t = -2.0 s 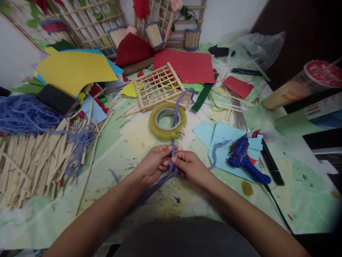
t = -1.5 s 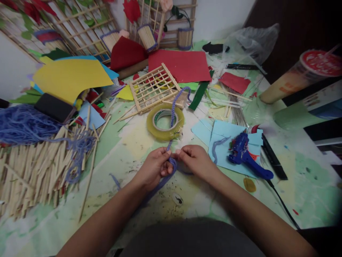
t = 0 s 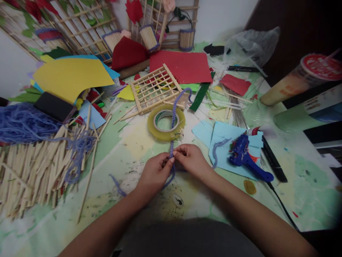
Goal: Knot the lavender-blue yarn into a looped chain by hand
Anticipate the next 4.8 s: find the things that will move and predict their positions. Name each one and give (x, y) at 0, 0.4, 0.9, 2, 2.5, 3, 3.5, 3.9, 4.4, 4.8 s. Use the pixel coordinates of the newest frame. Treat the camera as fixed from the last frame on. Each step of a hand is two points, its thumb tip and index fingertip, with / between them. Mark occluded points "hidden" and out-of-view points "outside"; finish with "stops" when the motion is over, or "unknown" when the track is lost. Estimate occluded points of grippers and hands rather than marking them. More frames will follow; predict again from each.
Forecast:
left hand: (175, 160)/(176, 161) (172, 155)/(173, 155) (172, 155)/(172, 155) (173, 156)/(171, 155) (171, 156)/(170, 155) (171, 155)/(171, 155) (172, 154)/(170, 155) (170, 151)/(169, 157) (172, 153)/(170, 158) (173, 159)/(172, 157)
right hand: (173, 153)/(172, 157) (175, 154)/(174, 156) (175, 154)/(174, 158) (175, 154)/(174, 158) (176, 155)/(175, 159) (175, 154)/(174, 158) (174, 154)/(175, 160) stops

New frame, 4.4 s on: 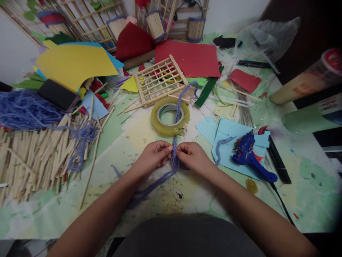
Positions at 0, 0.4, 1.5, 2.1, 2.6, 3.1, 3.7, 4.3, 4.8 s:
lavender-blue yarn braid with loose strands: (175, 150) (175, 150) (174, 149) (174, 150) (174, 153) (174, 155) (177, 156) (176, 157) (175, 158)
left hand: (175, 147)/(173, 153) (175, 154)/(174, 152) (173, 156)/(172, 155) (177, 159)/(175, 162) (174, 158)/(173, 161) (177, 161)/(173, 164) (180, 168)/(177, 173) (179, 175)/(179, 176) (175, 175)/(174, 179)
right hand: (178, 153)/(177, 159) (178, 152)/(177, 157) (176, 150)/(180, 157) (177, 148)/(177, 153) (177, 156)/(177, 160) (176, 160)/(179, 163) (179, 160)/(182, 165) (179, 164)/(180, 166) (181, 167)/(182, 168)

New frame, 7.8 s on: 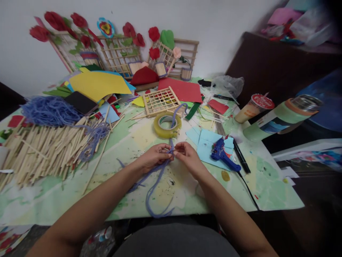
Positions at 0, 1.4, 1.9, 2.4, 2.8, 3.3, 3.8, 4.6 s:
left hand: (173, 155)/(172, 150) (176, 157)/(174, 152) (177, 157)/(175, 155) (178, 155)/(177, 157) (179, 159)/(178, 157) (177, 161)/(175, 159) (179, 169)/(178, 172) (175, 151)/(174, 154)
right hand: (173, 154)/(174, 149) (170, 145)/(175, 151) (171, 144)/(174, 150) (173, 148)/(174, 152) (174, 151)/(177, 159) (175, 156)/(178, 161) (173, 154)/(177, 161) (170, 159)/(172, 161)

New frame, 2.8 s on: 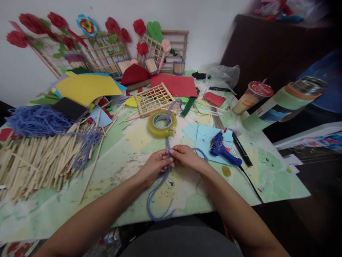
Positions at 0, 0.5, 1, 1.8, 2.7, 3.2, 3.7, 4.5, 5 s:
left hand: (175, 159)/(175, 157) (174, 161)/(172, 159) (176, 169)/(176, 172) (171, 151)/(171, 154) (172, 157)/(171, 154) (172, 159)/(172, 153) (172, 159)/(171, 152) (171, 159)/(171, 152) (172, 161)/(169, 161)
right hand: (170, 151)/(173, 159) (171, 156)/(175, 161) (170, 153)/(175, 161) (167, 159)/(169, 162) (172, 191)/(178, 193) (171, 151)/(168, 147) (167, 160)/(166, 150) (177, 146)/(175, 144) (169, 156)/(172, 163)

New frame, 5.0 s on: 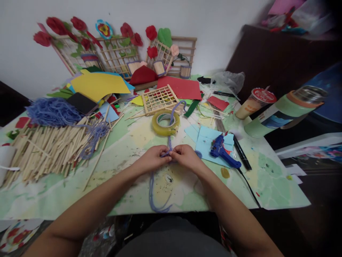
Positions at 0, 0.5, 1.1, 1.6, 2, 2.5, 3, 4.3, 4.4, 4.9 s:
lavender-blue yarn braid with loose strands: (170, 150) (168, 153) (168, 144) (171, 140) (172, 140) (173, 141) (171, 142) stops
left hand: (172, 158)/(170, 158) (183, 189)/(180, 191) (173, 113)/(172, 111) (169, 99)/(170, 102) unknown
right hand: (170, 153)/(172, 160) (166, 157)/(171, 164) (168, 156)/(173, 162) (169, 153)/(173, 159) (171, 150)/(174, 155) (172, 148)/(172, 150) (172, 149)/(173, 150) (173, 151)/(175, 156) (173, 151)/(175, 158) (168, 157)/(170, 161)

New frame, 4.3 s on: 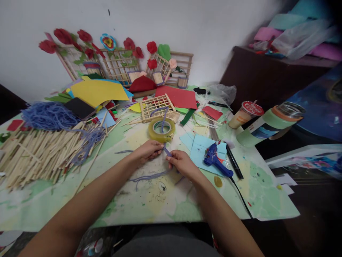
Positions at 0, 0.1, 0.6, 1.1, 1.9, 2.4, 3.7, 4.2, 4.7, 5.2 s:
left hand: (166, 145)/(160, 152) (166, 147)/(161, 152) (166, 148)/(165, 149) (166, 151)/(164, 147) (165, 153)/(164, 149) (159, 155)/(157, 154) (161, 155)/(165, 150) (160, 154)/(162, 154) (166, 150)/(164, 155) (167, 151)/(163, 155)
right hand: (167, 158)/(169, 164) (168, 159)/(169, 165) (162, 165)/(164, 169) (163, 155)/(165, 150) (167, 150)/(166, 155) (166, 150)/(167, 156) (165, 153)/(168, 157) (165, 155)/(166, 157) (164, 153)/(168, 154) (165, 158)/(165, 160)

